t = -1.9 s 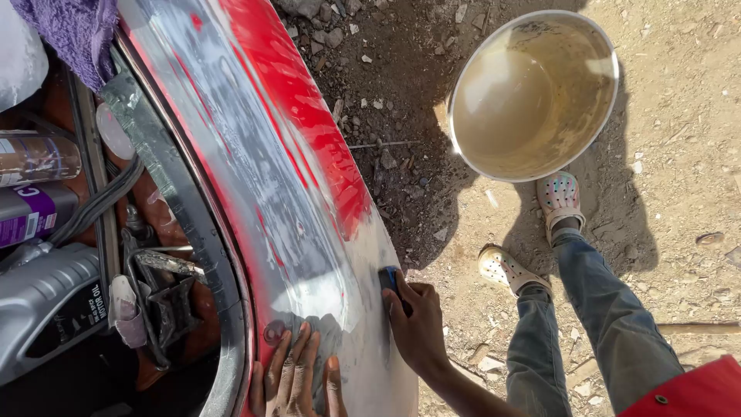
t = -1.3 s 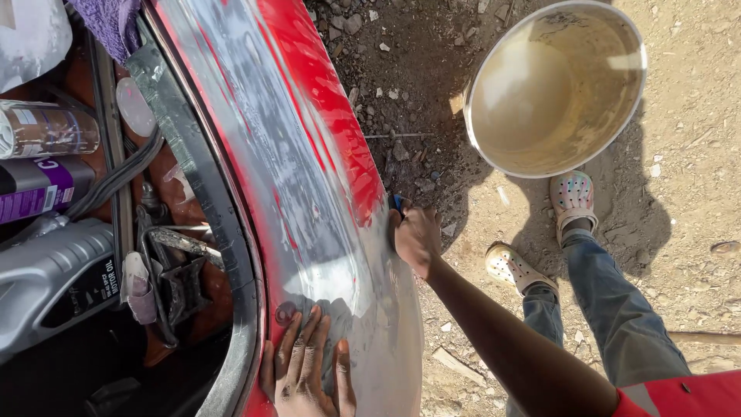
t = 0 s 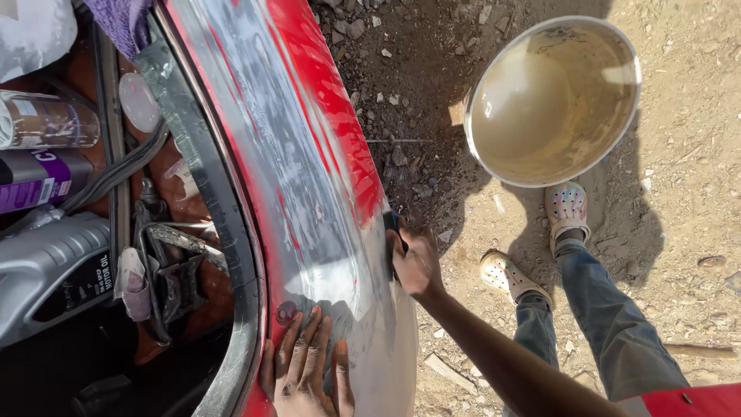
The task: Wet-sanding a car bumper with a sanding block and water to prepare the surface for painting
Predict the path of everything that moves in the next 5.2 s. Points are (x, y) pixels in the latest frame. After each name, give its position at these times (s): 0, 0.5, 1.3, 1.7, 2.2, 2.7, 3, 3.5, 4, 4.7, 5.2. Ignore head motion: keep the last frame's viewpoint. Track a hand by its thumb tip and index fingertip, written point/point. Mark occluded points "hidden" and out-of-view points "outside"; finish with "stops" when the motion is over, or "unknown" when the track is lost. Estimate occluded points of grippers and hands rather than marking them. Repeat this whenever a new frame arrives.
blue and black sanding block: (391, 237) (385, 332) (310, 239) (306, 215) (316, 227) (337, 310) (320, 332) (314, 337) (304, 358) (313, 358) (325, 378)
left hand: (341, 342)/(330, 317) (325, 364)/(321, 333) (348, 349)/(339, 319) (361, 351)/(349, 319) (331, 358)/(320, 325) (336, 411)/(322, 415) (324, 405)/(305, 416) (302, 415)/outside outside outside outside
right hand: (389, 232)/(398, 228) (380, 345)/(387, 303) (311, 254)/(291, 223) (302, 236)/(294, 197) (328, 255)/(300, 230) (359, 337)/(316, 307) (338, 355)/(300, 330) (332, 368)/(297, 339) (327, 390)/(289, 357) (337, 390)/(297, 360) (351, 404)/(299, 375)

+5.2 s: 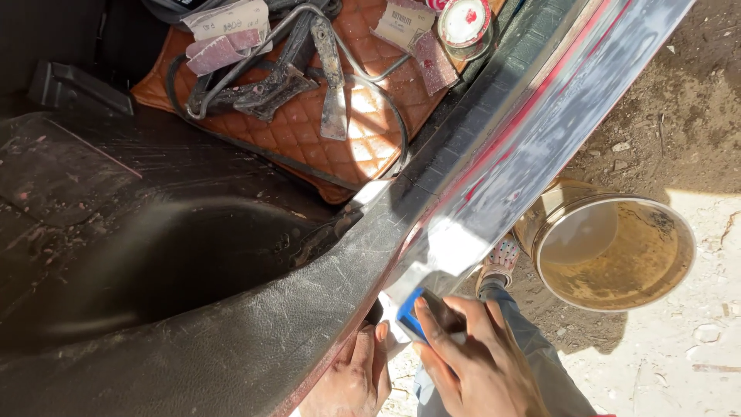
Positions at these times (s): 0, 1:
blue and black sanding block: (427, 317) (427, 299)
right hand: (425, 350)/(414, 299) (417, 331)/(420, 293)

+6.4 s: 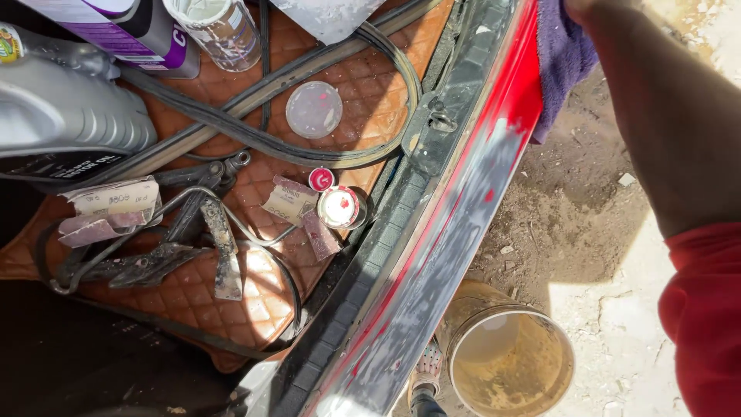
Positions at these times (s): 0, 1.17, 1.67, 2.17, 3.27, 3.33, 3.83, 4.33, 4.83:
blue and black sanding block: hidden hidden hidden outside outside outside (482, 369) (471, 364) outside

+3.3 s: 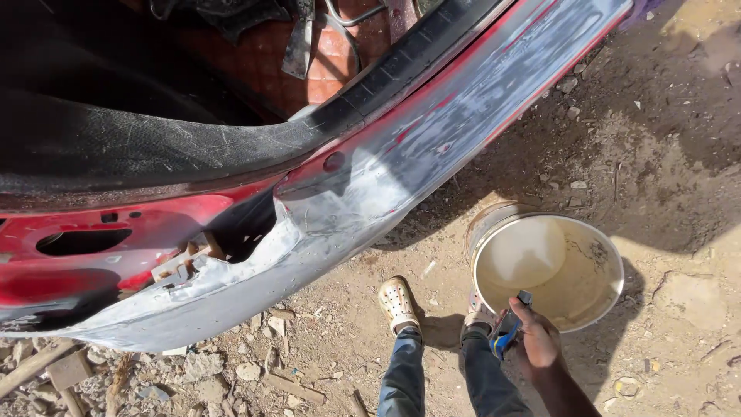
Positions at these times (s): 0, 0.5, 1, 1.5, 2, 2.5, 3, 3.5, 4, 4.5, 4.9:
blue and black sanding block: (509, 326) (512, 280) (510, 250) (340, 278) (395, 235) (382, 244) (394, 239) (404, 233) (399, 240) (413, 229) (401, 242)
right hand: (514, 306)/(515, 301) (499, 269)/(519, 263) (522, 242)/(526, 244) (343, 277)/(369, 264) (403, 234)/(432, 227) (385, 249)/(414, 232) (396, 241)/(423, 224) (406, 236)/(431, 219) (401, 244)/(425, 224) (416, 232)/(441, 213) (402, 246)/(426, 224)

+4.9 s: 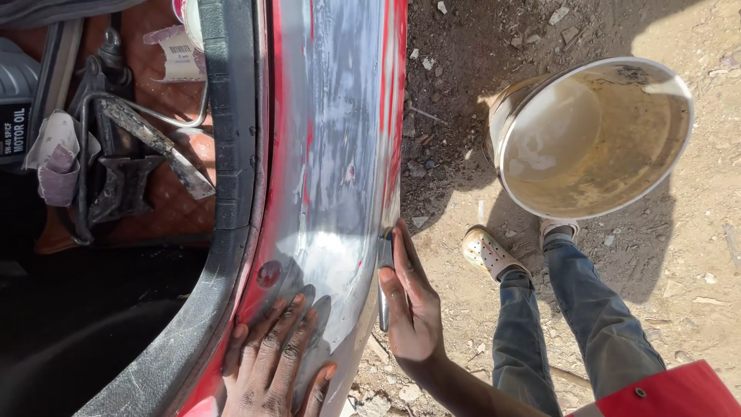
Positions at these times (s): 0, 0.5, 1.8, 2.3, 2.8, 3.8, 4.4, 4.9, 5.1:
blue and black sanding block: (386, 273) (389, 241) (383, 268) (380, 287) (391, 210) (383, 255) (386, 242) (383, 251) (387, 214)
right hand: (388, 277)/(397, 234) (391, 246)/(402, 208) (384, 277)/(392, 234) (380, 303)/(387, 262) (389, 213)/(408, 181) (382, 262)/(392, 228) (388, 242)/(400, 211) (383, 258)/(396, 224) (393, 213)/(400, 184)

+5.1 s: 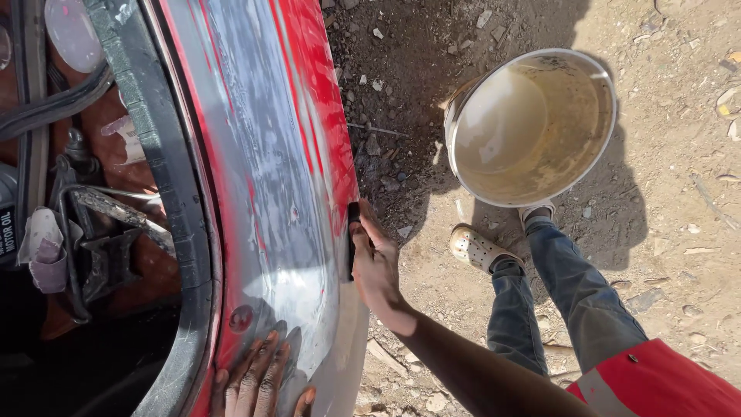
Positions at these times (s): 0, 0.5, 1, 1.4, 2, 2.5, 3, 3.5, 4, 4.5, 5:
blue and black sanding block: (352, 237) (348, 277) (353, 230) (351, 219) (352, 281) (352, 253) (352, 217) (348, 245) (347, 252) (346, 275) (346, 298)
right hand: (357, 235)/(359, 208) (350, 283)/(353, 249) (357, 232)/(356, 207) (352, 206)/(356, 186) (355, 278)/(358, 246) (355, 258)/(360, 228) (352, 201)/(354, 181) (348, 248)/(358, 214) (348, 255)/(358, 223) (347, 286)/(355, 252) (346, 313)/(354, 277)

